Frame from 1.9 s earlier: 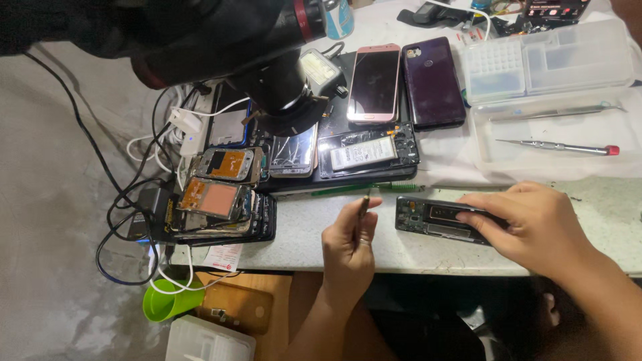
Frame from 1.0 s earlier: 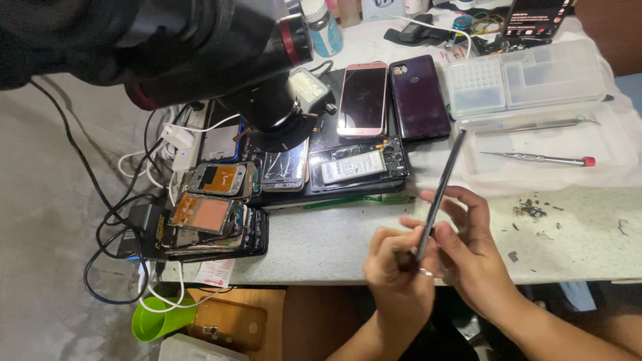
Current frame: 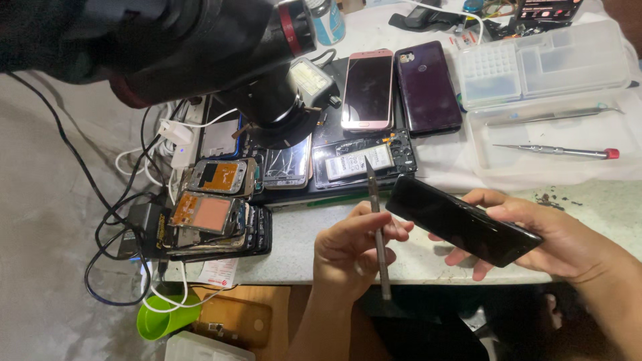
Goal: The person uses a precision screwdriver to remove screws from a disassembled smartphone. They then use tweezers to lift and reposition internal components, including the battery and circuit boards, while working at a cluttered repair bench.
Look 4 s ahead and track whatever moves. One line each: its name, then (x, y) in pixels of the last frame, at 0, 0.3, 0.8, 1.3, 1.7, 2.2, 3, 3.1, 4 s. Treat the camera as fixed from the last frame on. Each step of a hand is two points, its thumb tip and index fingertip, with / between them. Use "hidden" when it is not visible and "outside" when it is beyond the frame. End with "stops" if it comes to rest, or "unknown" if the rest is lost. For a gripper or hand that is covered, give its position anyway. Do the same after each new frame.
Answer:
black smartphone with open back: (462, 222) (467, 238) (457, 207) (457, 217) stops
metal precision knife with ribbed handle: (378, 231) (390, 213) (394, 219) (396, 220) (394, 221) (391, 214) (385, 204) (385, 206) (397, 227)
left hand: (381, 249)/(385, 216) (415, 210)/(418, 198) (422, 210)/(411, 204) (419, 214)/(416, 208) (419, 215)/(419, 209) (410, 216)/(411, 191) (403, 211)/(408, 201) (401, 207)/(405, 201) (425, 228)/(421, 225)
right hand: (495, 207)/(454, 213) (484, 228)/(460, 232) (470, 206)/(457, 192) (461, 210)/(455, 200) (457, 212)/(448, 196) (459, 208)/(456, 180) (463, 204)/(468, 188) (462, 205)/(469, 189) (467, 207)/(480, 193)

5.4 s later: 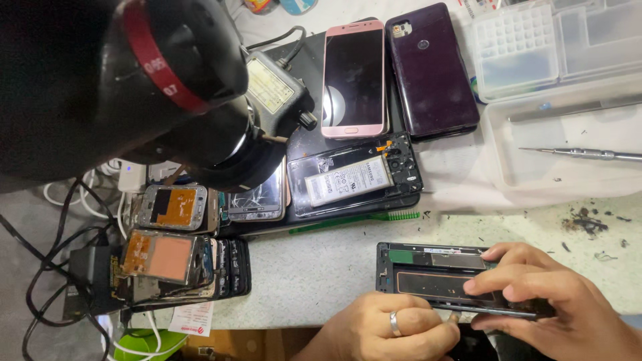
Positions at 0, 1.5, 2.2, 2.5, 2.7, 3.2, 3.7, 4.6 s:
black smartphone with open back: (461, 280) (477, 192) (471, 198) (475, 201) (480, 205) (479, 216) (468, 217) (463, 224)
metal precision knife with ribbed handle: (441, 321) (377, 207) (380, 228) (382, 221) (384, 217) (384, 223) (381, 237) (376, 236)
left hand: (441, 355)/(444, 332) (407, 204)/(390, 196) (438, 214)/(425, 211) (439, 214)/(427, 209) (444, 217)/(430, 210) (445, 225)/(433, 214) (446, 225)/(432, 217) (441, 222)/(430, 217)
right hand: (490, 325)/(503, 288) (466, 173)/(528, 122) (491, 146)/(509, 118) (490, 153)/(511, 129) (489, 158)/(510, 129) (477, 168)/(494, 141) (476, 165)/(499, 142) (463, 176)/(481, 153)

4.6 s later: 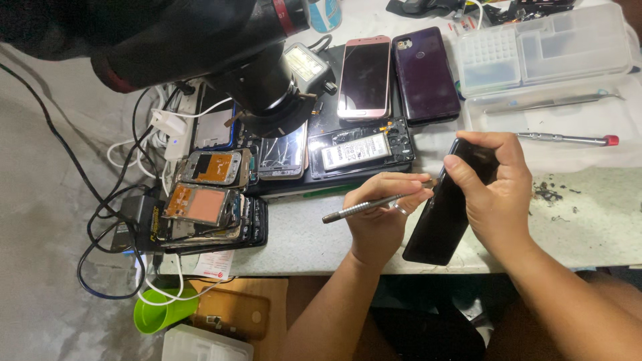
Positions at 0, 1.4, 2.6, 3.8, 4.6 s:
black smartphone with open back: (449, 202) (452, 223) (432, 190) (463, 196) (459, 201)
metal precision knife with ribbed handle: (376, 204) (372, 204) (356, 218) (394, 238) (385, 243)
left hand: (429, 193)/(420, 187) (418, 209)/(405, 198) (406, 196)/(395, 192) (445, 210)/(432, 199) (437, 214)/(425, 210)
right hand: (449, 161)/(464, 143) outside (525, 161)/(549, 97) (440, 217)/(468, 134) (432, 222)/(465, 141)

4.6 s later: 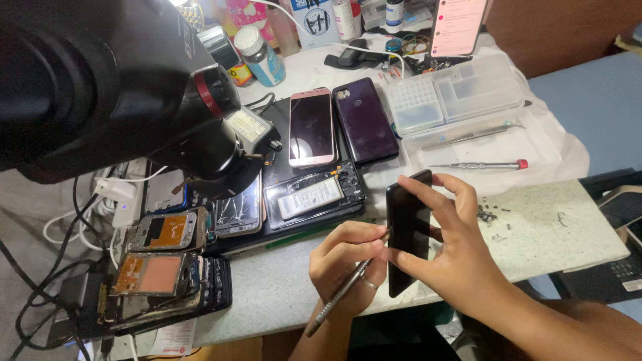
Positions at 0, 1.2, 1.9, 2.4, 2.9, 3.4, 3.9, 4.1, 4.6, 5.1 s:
metal precision knife with ribbed handle: (348, 284) (343, 297) (367, 317) (374, 312) (358, 303) (347, 307) (362, 308) stops
left hand: (391, 249)/(379, 246) (383, 261)/(375, 260) (392, 272)/(388, 272) (393, 263)/(391, 265) (390, 259)/(384, 261) (392, 259)/(385, 255) (393, 257)/(386, 258) (393, 257)/(386, 256) (393, 254)/(387, 259) (392, 256)/(385, 262)
right hand: (389, 255)/(404, 178) (393, 251)/(403, 206) (395, 264)/(399, 219) (395, 256)/(398, 189) (398, 258)/(399, 188) (399, 264)/(396, 192) (395, 262)/(396, 188) stops

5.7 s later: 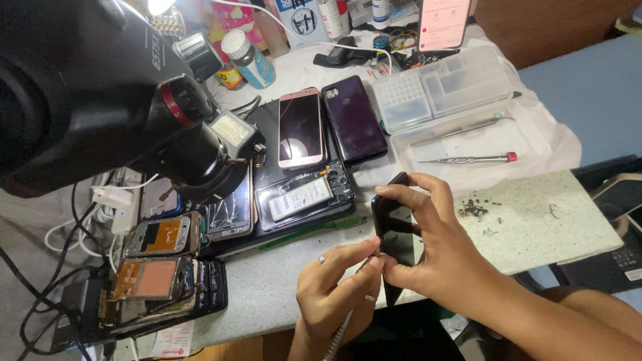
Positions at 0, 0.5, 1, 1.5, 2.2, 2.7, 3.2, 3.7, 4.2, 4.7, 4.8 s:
black smartphone with open back: (393, 237) (398, 231) (388, 222) (389, 221) (391, 218) (391, 220) (391, 221) (392, 224) (390, 226) (398, 236) (397, 236)
metal precision knife with ribbed handle: (351, 309) (348, 307) (345, 300) (331, 283) (354, 291) (353, 294) (343, 281) (335, 265) (338, 272) (353, 293) (356, 297)
left hand: (380, 259)/(375, 264) (381, 262)/(376, 260) (379, 256)/(369, 253) (379, 245)/(366, 240) (386, 238)/(371, 240) (387, 240)/(371, 240) (385, 231)/(368, 231) (380, 226)/(368, 223) (381, 228)/(368, 227) (383, 249)/(379, 243) (383, 247)/(380, 243)
right hand: (380, 266)/(384, 188) (384, 262)/(385, 190) (381, 258)/(385, 187) (383, 247)/(393, 175) (380, 238)/(395, 169) (381, 238)/(399, 168) (379, 241)/(399, 170) (377, 242)/(397, 169) (377, 245)/(393, 171) (385, 243)/(392, 173) (386, 246)/(395, 174)

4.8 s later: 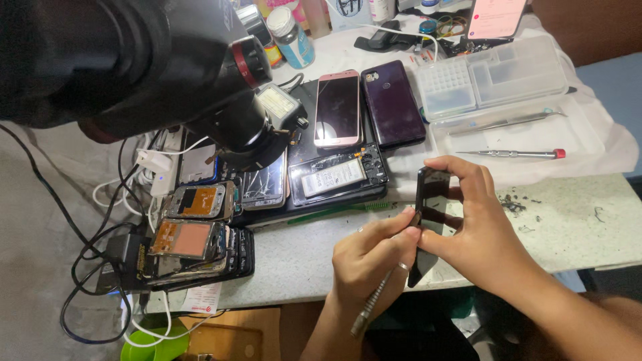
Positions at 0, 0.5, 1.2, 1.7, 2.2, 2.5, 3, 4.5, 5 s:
metal precision knife with ribbed handle: (384, 278) (388, 284) (380, 275) (385, 273) (374, 278) (388, 288) (381, 280) (384, 286) (375, 268)
right hand: (416, 233)/(432, 162) (412, 232)/(434, 161) (417, 239)/(427, 167) (415, 237)/(425, 171) (414, 237)/(424, 174) (414, 234)/(432, 166) (415, 233)/(430, 167) stops

